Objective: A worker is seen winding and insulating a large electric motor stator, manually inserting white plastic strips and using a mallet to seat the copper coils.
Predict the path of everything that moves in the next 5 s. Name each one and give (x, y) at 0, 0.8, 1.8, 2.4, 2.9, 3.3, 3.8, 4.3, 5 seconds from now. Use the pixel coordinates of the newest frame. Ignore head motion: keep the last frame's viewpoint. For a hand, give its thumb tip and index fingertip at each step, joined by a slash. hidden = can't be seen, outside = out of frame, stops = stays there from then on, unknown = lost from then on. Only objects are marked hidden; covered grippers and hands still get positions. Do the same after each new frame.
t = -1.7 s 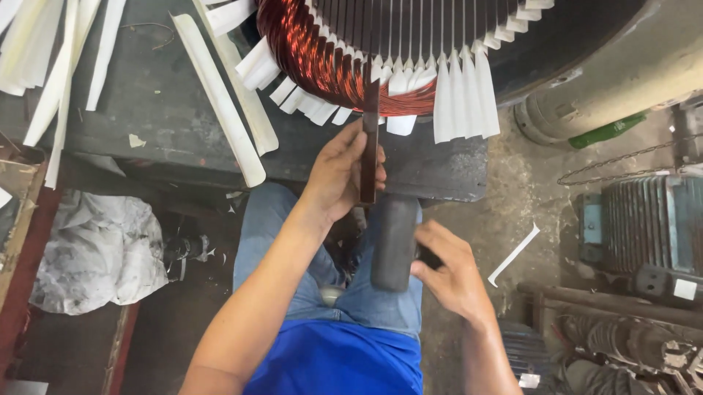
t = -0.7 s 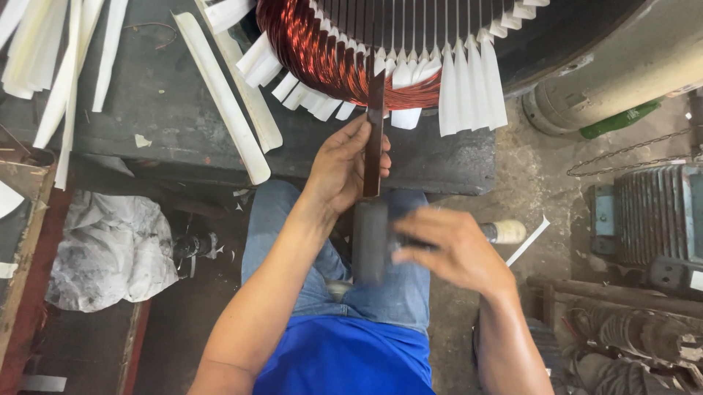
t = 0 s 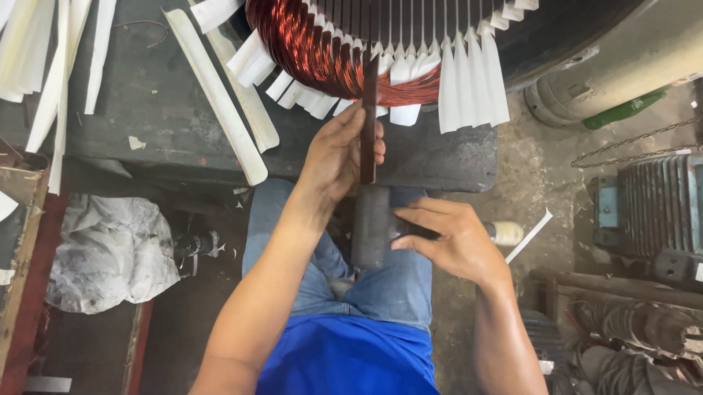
black rubber mallet: (403, 228) (394, 244) (387, 235) (398, 209) (399, 222) (411, 286) (572, 304) (413, 226) (142, 136)
flat dark brown bar: (369, 121) (370, 118) (371, 106) (370, 97) (368, 95) (338, 209) (328, 233) (310, 251) (144, 181)
left hand: (363, 115)/(379, 100) (362, 106)/(377, 91) (362, 96)/(376, 90) (360, 88)/(377, 87) (360, 83)/(377, 82) (334, 216)/(342, 201) (328, 244)/(339, 237) (319, 264)/(326, 253) (167, 196)/(140, 182)
right hand: (392, 251)/(390, 224) (384, 253)/(381, 225) (376, 249)/(376, 224) (385, 230)/(384, 202) (385, 239)/(383, 211) (402, 298)/(395, 276) (540, 334)/(492, 279) (404, 210)/(411, 191) (323, 286)/(309, 278)

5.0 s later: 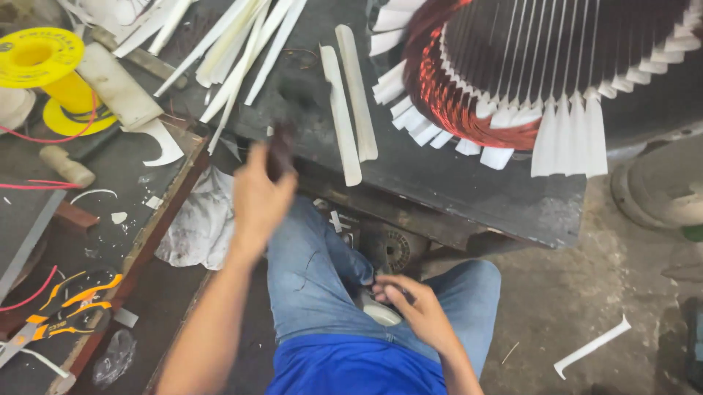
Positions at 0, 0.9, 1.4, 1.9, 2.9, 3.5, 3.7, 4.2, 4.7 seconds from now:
black rubber mallet: (290, 121) (181, 12) (197, 20) stops
flat dark brown bar: (280, 154) (180, 29) (192, 47) (205, 68) stops
curved cream plastic strip: (341, 115) (321, 95) (244, 76) stops
curved cream plastic strip: (357, 93) (331, 74) (262, 67) stops
left hand: (291, 170)/(275, 155) (188, 56)/(168, 37) (205, 61)/(173, 39) (446, 157)/(446, 157) (422, 133)/(426, 137) stops
right hand: (387, 287)/(374, 278) (312, 110)/(333, 87) (249, 121)/(255, 95) (473, 166)/(471, 165) (496, 159)/(489, 165) stops

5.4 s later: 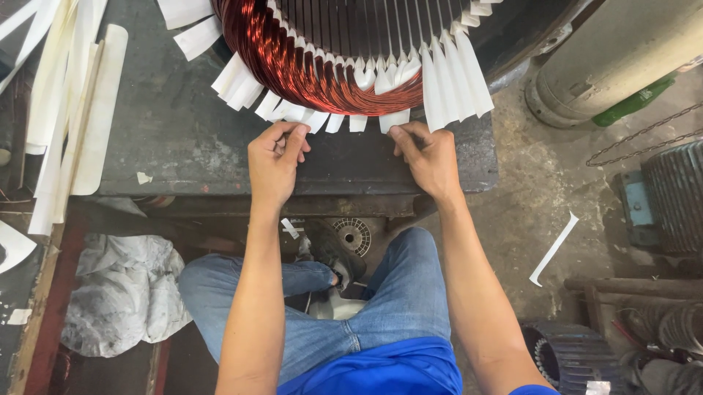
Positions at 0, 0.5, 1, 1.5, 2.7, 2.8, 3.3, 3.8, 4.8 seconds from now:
left hand: (301, 127)/(309, 129) (301, 126)/(309, 129) (301, 127)/(309, 130) (300, 127)/(309, 129) (300, 127)/(309, 129) (301, 127)/(309, 129) (300, 126)/(309, 129) (300, 127)/(308, 129) (376, 123)/(373, 87)

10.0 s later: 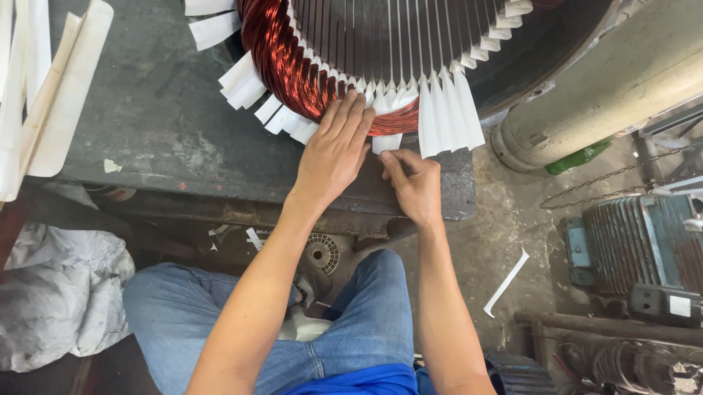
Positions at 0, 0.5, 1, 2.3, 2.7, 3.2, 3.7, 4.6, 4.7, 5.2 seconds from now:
curved cream plastic strip: (47, 97) (47, 97) (47, 97) (47, 97) (47, 97) (47, 97) (47, 97) (46, 93) (70, 98) (261, 265)
curved cream plastic strip: (72, 89) (72, 89) (72, 89) (72, 89) (72, 89) (72, 89) (72, 89) (74, 76) (89, 89) (359, 200)
left hand: (367, 145)/(372, 108) (367, 145)/(372, 110) (367, 145)/(372, 109) (367, 144)/(373, 109) (368, 145)/(375, 108) (370, 145)/(375, 108) (368, 145)/(375, 109) (78, 125)/(45, 127) (90, 140)/(57, 141) (309, 281)/(309, 274)
right hand: (385, 154)/(378, 158) (386, 154)/(380, 159) (386, 154)/(379, 159) (386, 153)/(381, 158) (387, 153)/(381, 158) (387, 153)/(381, 158) (387, 154)/(380, 160) (387, 149)/(383, 158) (388, 152)/(383, 163) (311, 302)/(312, 270)

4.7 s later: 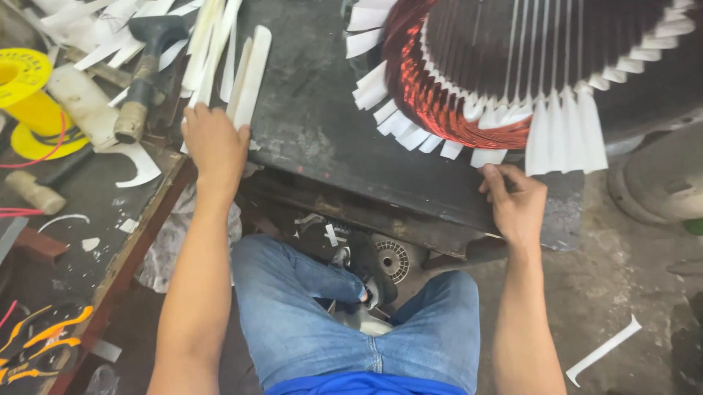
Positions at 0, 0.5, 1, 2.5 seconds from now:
curved cream plastic strip: (236, 93) (354, 248) (499, 160) (574, 163)
curved cream plastic strip: (249, 88) (452, 209) (647, 205) (657, 193)
left hand: (241, 126)/(221, 124) (391, 274)/(391, 268) (504, 202)/(491, 170) (589, 136)/(573, 106)
right hand: (488, 168)/(481, 178) (391, 292)/(394, 266) (608, 305)/(640, 283) (677, 282)/(686, 260)

